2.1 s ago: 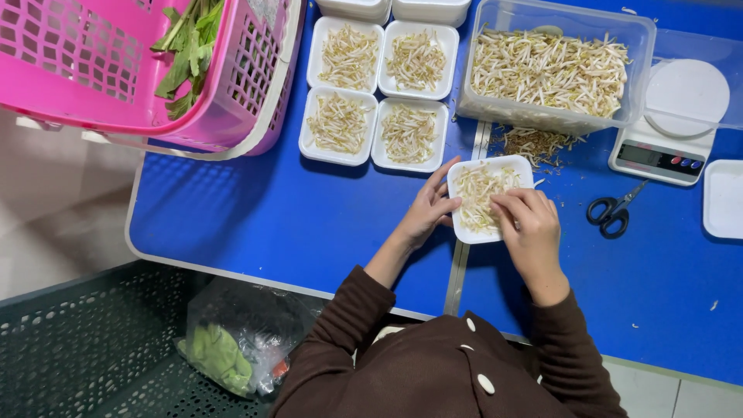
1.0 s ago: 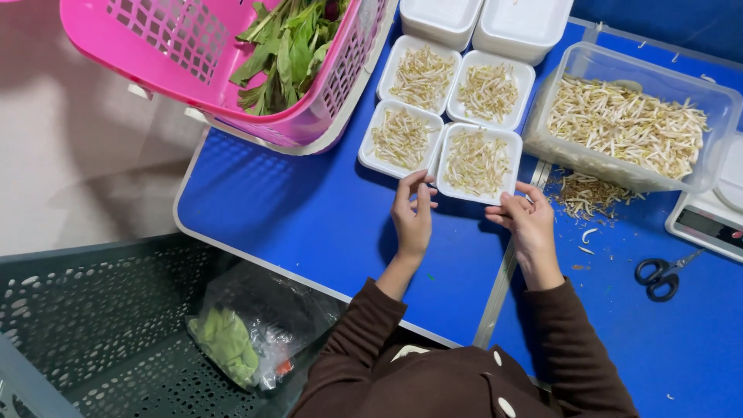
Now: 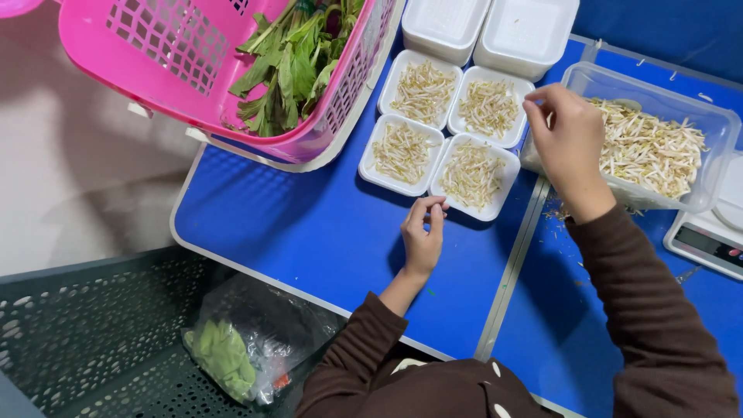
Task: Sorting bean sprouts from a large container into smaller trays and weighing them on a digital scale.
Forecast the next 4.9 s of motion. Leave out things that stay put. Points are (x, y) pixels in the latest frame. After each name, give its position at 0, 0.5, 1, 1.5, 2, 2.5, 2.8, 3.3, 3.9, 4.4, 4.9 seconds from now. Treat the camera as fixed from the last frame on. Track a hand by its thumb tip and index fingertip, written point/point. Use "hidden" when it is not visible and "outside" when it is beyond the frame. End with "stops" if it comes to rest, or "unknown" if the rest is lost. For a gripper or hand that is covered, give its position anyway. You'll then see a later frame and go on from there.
empty white foam tray: (528, 28) (529, 21) (538, 4) (503, 107) stops
empty white foam tray: (445, 17) (445, 17) (445, 17) (445, 17) outside outside outside outside outside (430, 83) (427, 87)
left hand: (437, 206)/(445, 201) (443, 206)/(450, 201) (444, 206)/(451, 201) (447, 134)/(450, 121) (453, 39)/(455, 46) (456, 32)/(459, 38) (456, 35)/(456, 32) (451, 45)/(459, 29) (470, 27)/(495, 5) (444, 116)/(459, 110) (446, 122)/(459, 109)
right hand: (527, 104)/(528, 107) (536, 75)/(527, 68) (554, 54)/(541, 49) (510, 147)/(505, 149) (507, 151)/(505, 150) (506, 151)/(503, 151) (507, 150)/(503, 151) (505, 150)/(501, 151) (508, 151)/(503, 154) (504, 154)/(499, 151) (517, 162)/(512, 157)

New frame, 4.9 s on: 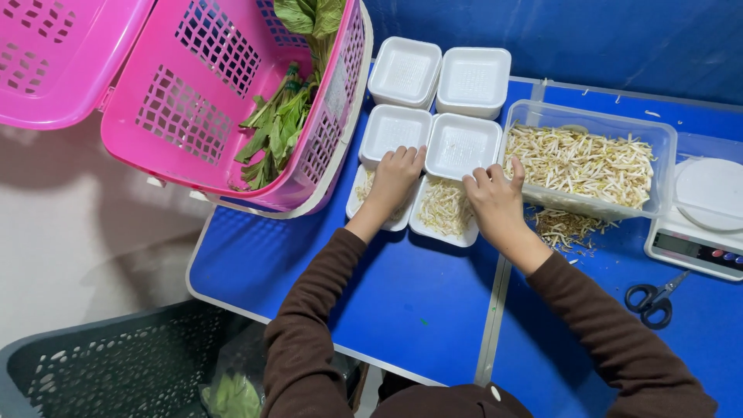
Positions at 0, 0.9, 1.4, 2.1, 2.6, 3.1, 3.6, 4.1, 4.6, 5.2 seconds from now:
left hand: (413, 162)/(421, 150) (541, 184)/(550, 168) (581, 149)/(585, 133) (560, 124)/(584, 117) (555, 130)/(582, 124) (566, 129)/(592, 123) stops
right hand: (479, 189)/(472, 185) (545, 187)/(538, 153) (557, 171)/(561, 163) (581, 145)/(580, 126) (593, 128)/(595, 124) (615, 137)/(610, 129) (601, 140)/(598, 129) (593, 145)/(591, 137) (592, 141)/(584, 140) (613, 140)/(611, 138)

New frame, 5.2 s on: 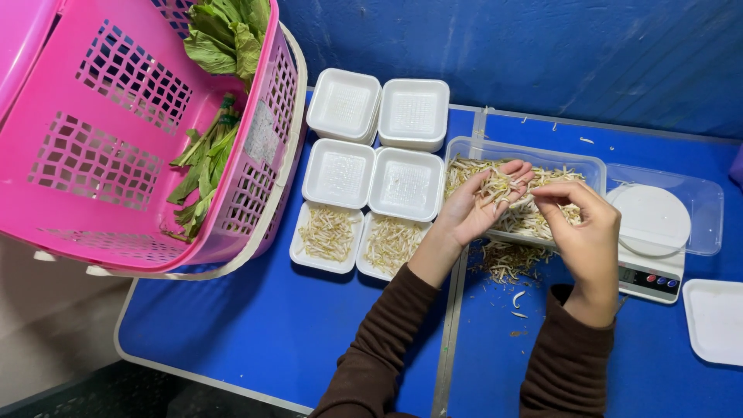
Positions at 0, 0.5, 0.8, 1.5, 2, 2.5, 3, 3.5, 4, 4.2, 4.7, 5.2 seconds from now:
handful of bean sprouts: (497, 187) (494, 181) (492, 182) (494, 185) (497, 190) (502, 191) (502, 189) (500, 190) (499, 187) (498, 188) (554, 218) (545, 239)
left hand: (494, 171)/(520, 164) (487, 170)/(514, 160) (486, 170)/(513, 159) (490, 169)/(516, 161) (493, 173)/(521, 165) (500, 174)/(527, 170) (497, 173)/(525, 168) (495, 172)/(524, 167) (495, 171)/(523, 167) (493, 170)/(521, 165) (556, 185)/(578, 204) (562, 227)/(578, 223)
right hand: (536, 194)/(534, 193) (480, 214)/(472, 208) (482, 219)/(473, 219) (545, 209)/(538, 205) (516, 187)/(513, 185) (525, 192)/(519, 189) (540, 180)/(535, 180) (536, 189)/(527, 183) (536, 214)/(530, 210) (561, 190)/(552, 192) (587, 198)/(568, 186) (556, 216)/(543, 208)

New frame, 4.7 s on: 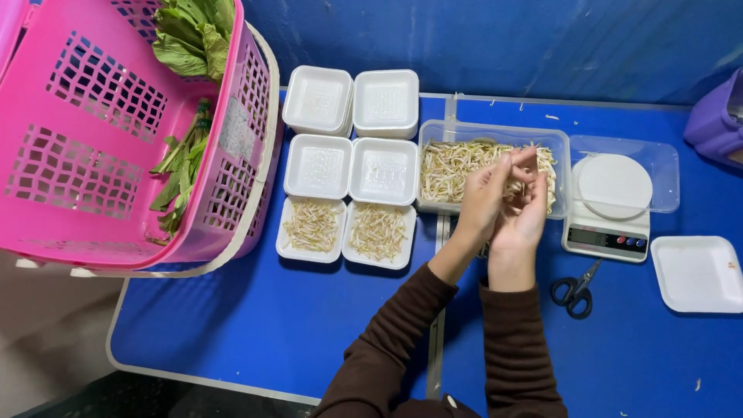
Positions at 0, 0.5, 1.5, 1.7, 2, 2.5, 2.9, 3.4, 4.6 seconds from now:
handful of bean sprouts: (514, 188) (513, 210) (515, 216) (510, 221) (569, 194) (621, 184) stops
left hand: (514, 157)/(536, 173) (524, 196)/(538, 191) (518, 186)/(527, 145) (515, 190)/(517, 144) (477, 172)/(474, 135) (482, 173)/(482, 143) (476, 173)/(478, 145) (473, 171)/(474, 149) (470, 170)/(469, 151)
right hand: (545, 168)/(529, 159) (528, 193)/(515, 187) (519, 178)/(501, 173) (513, 179)/(497, 174) (592, 174)/(584, 154) (693, 140)/(667, 135) (725, 119)/(711, 110) (515, 178)/(509, 163) (481, 207)/(477, 182)

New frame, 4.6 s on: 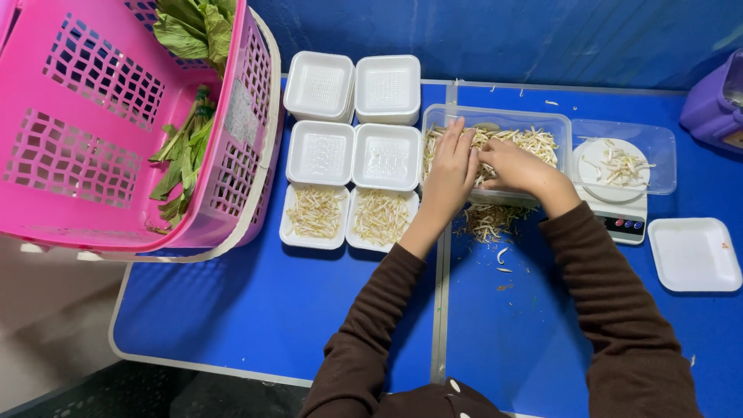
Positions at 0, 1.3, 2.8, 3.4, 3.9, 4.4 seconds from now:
handful of bean sprouts: hidden (496, 127) (490, 174) (476, 163) (473, 159) (470, 158)
left hand: (475, 150)/(474, 130) (464, 122)/(490, 120) (485, 147)/(510, 136) (457, 135)/(494, 122) (451, 133)/(488, 118) (459, 136)/(483, 116)
right hand: (483, 189)/(480, 164) (494, 125)/(497, 115) (502, 145)/(504, 135) (547, 127)/(541, 111) (525, 129)/(511, 115) (521, 159)/(509, 150)

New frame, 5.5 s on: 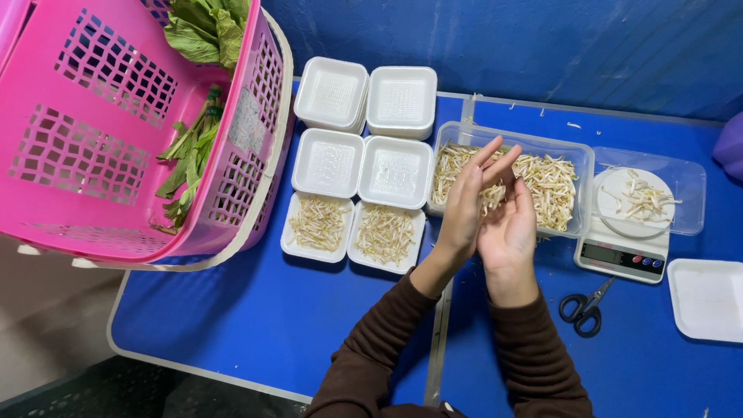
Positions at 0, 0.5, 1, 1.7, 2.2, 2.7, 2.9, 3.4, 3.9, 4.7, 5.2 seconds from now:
handful of bean sprouts: (491, 196) (518, 198) (551, 200) (626, 200) stops
left hand: (481, 167)/(499, 137) (518, 190)/(521, 149) (467, 188)/(479, 156) (430, 182)/(443, 160) (425, 182)/(441, 157) stops
right hand: (522, 201)/(511, 192) (498, 178)/(484, 163) (561, 181)/(554, 162) (658, 185)/(642, 177) (457, 262)/(447, 257) (526, 232)/(521, 231) (658, 192)/(664, 188) (506, 214)/(499, 192) (453, 212)/(446, 193) (467, 217)/(456, 190) (479, 201)/(471, 180)

